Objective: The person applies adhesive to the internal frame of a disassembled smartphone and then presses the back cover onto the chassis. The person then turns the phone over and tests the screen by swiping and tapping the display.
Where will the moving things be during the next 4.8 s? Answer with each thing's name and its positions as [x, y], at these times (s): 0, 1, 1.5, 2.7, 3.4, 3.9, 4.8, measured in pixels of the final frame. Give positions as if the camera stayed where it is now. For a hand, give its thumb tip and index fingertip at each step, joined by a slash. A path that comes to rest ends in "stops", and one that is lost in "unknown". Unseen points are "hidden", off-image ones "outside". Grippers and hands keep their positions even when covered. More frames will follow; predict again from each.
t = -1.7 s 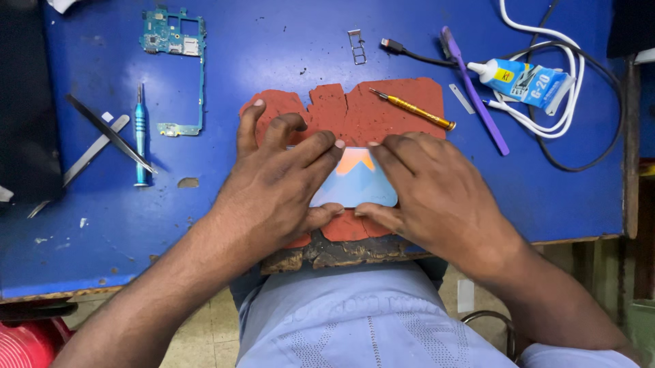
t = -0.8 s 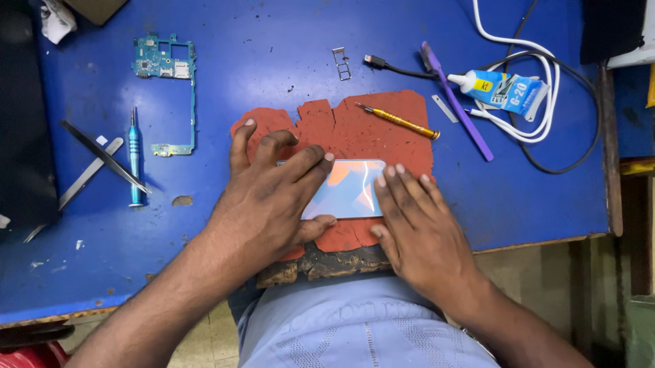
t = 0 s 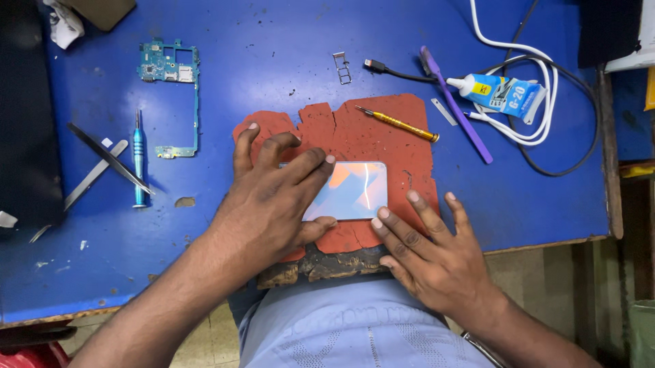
light blue smartphone: [338, 190] [333, 190] [332, 190] [334, 192] [330, 194] [320, 198] [332, 192]
left hand: [330, 227]/[326, 160] [328, 229]/[327, 158] [320, 227]/[327, 157] [303, 238]/[328, 168] [321, 233]/[320, 164] [281, 237]/[272, 165] [367, 235]/[338, 160]
right hand: [382, 260]/[377, 223] [365, 246]/[347, 211] [360, 248]/[340, 216] [354, 254]/[333, 219] [363, 227]/[365, 157] [357, 229]/[358, 162] [358, 226]/[348, 174]

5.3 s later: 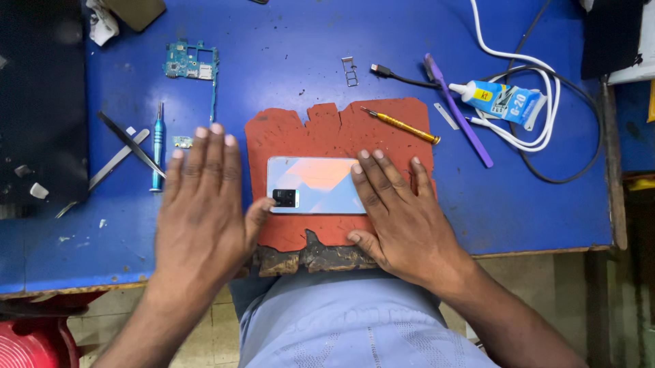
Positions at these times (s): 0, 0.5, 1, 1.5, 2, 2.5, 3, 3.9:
light blue smartphone: [325, 185] [324, 185] [324, 182] [328, 192] [325, 197] [352, 147] [339, 149] [307, 135]
left hand: [273, 196]/[226, 132] [313, 208]/[310, 153] [318, 206]/[313, 151] [316, 251]/[317, 174] [312, 226]/[295, 163] [352, 118]/[368, 81] [330, 114]/[340, 77] [284, 105]/[283, 59]
right hand: [348, 235]/[359, 165] [332, 240]/[340, 172] [334, 235]/[340, 168] [347, 232]/[345, 172] [369, 198]/[358, 181] [367, 179]/[364, 160] [358, 177]/[355, 163] [340, 198]/[339, 177]

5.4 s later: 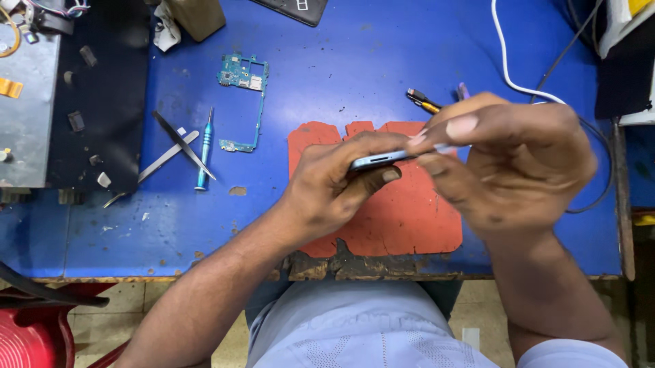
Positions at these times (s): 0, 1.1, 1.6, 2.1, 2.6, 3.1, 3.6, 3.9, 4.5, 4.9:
light blue smartphone: [391, 159] [369, 168] [373, 145] [368, 111] [363, 124] [362, 130] [374, 126] [380, 128] [414, 153] [415, 157]
left hand: [394, 176]/[405, 141] [383, 179]/[392, 157] [380, 126]/[380, 104] [372, 74]/[368, 61] [362, 85]/[367, 72] [367, 93]/[370, 81] [369, 100]/[358, 62] [363, 101]/[360, 78] [404, 145]/[401, 121] [407, 150]/[404, 128]
right hand: [431, 152]/[467, 120] [375, 176]/[393, 155] [419, 154]/[425, 85] [390, 153]/[410, 112] [387, 162]/[407, 121] [382, 166]/[381, 136] [390, 161]/[390, 141] [395, 161]/[395, 143] [436, 151]/[449, 114] [437, 158]/[447, 132]

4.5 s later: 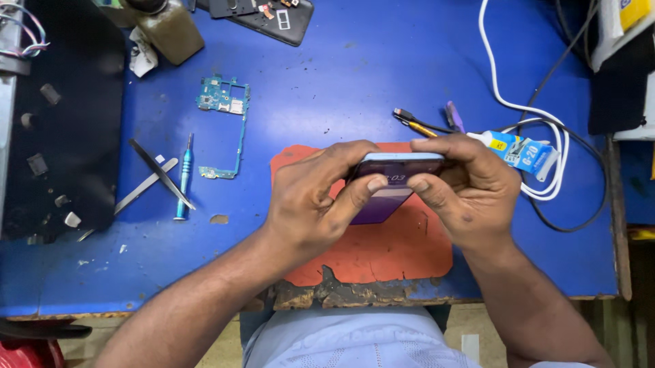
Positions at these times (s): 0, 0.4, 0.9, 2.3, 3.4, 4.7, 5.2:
light blue smartphone: [389, 184] [392, 188] [399, 191] [416, 138] [388, 176] [401, 199] [381, 205]
left hand: [377, 178]/[373, 153] [380, 183]/[377, 159] [393, 193]/[391, 166] [346, 153]/[359, 133] [369, 170]/[372, 148] [363, 205]/[379, 193] [378, 213]/[334, 207]
right hand: [414, 180]/[426, 141] [416, 186]/[425, 159] [402, 199]/[412, 169] [464, 130]/[478, 115] [402, 184]/[405, 163] [402, 205]/[406, 184] [370, 213]/[370, 193]

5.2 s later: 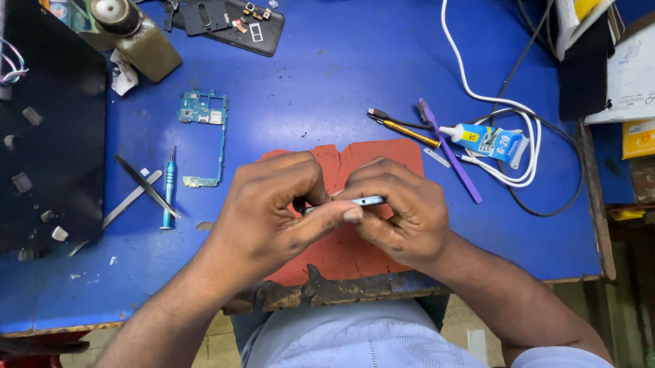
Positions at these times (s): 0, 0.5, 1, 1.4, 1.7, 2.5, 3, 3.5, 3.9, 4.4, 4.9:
light blue smartphone: [356, 204] [364, 174] [358, 193] [360, 201] [349, 213] [358, 193] [354, 187] [334, 199] [353, 196] [329, 209] [372, 182]
left hand: [353, 213]/[309, 210] [284, 141]/[286, 148] [340, 182]/[346, 152] [344, 200]/[337, 134] [318, 145]/[316, 164] [339, 186]/[345, 148] [335, 179]/[345, 165] [356, 198]/[316, 197] [346, 196]/[333, 194] [352, 213]/[304, 202] [337, 184]/[350, 142]
right hand: [348, 213]/[345, 194] [370, 161]/[375, 143] [369, 170]/[367, 152] [381, 156]/[376, 142] [357, 179]/[353, 166] [370, 180]/[360, 155] [365, 194]/[365, 174] [350, 210]/[349, 195] [350, 205]/[349, 188] [342, 221]/[339, 201] [385, 175]/[379, 160]

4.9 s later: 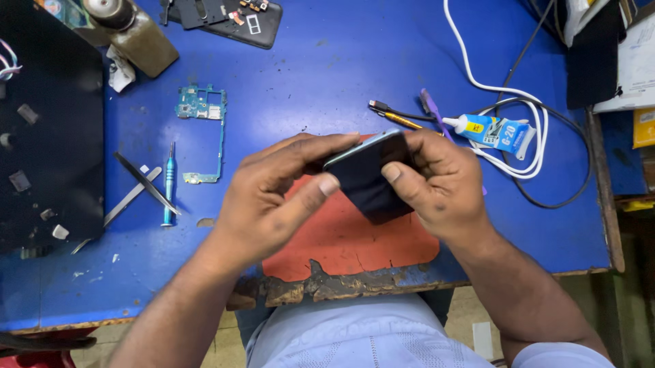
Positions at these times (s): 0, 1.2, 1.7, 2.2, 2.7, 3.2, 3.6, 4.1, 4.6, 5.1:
light blue smartphone: [372, 177] [378, 173] [361, 188] [355, 199] [359, 193] [356, 205] [360, 202] [366, 200] [334, 213] [354, 200]
left hand: [335, 181]/[349, 137] [341, 172]/[346, 118] [320, 154]/[326, 149] [337, 175]/[305, 189] [338, 182]/[339, 176] [340, 198]/[316, 206] [346, 197]/[331, 203] [337, 195]/[342, 195] [358, 218]/[296, 217] [287, 146]/[298, 154]
right hand: [386, 170]/[381, 155] [399, 157]/[392, 132] [378, 176]/[370, 153] [364, 197]/[359, 178] [374, 194]/[370, 175] [367, 212]/[363, 188] [364, 212]/[361, 188] [380, 201]/[373, 179] [351, 229]/[344, 212] [369, 203]/[369, 180]

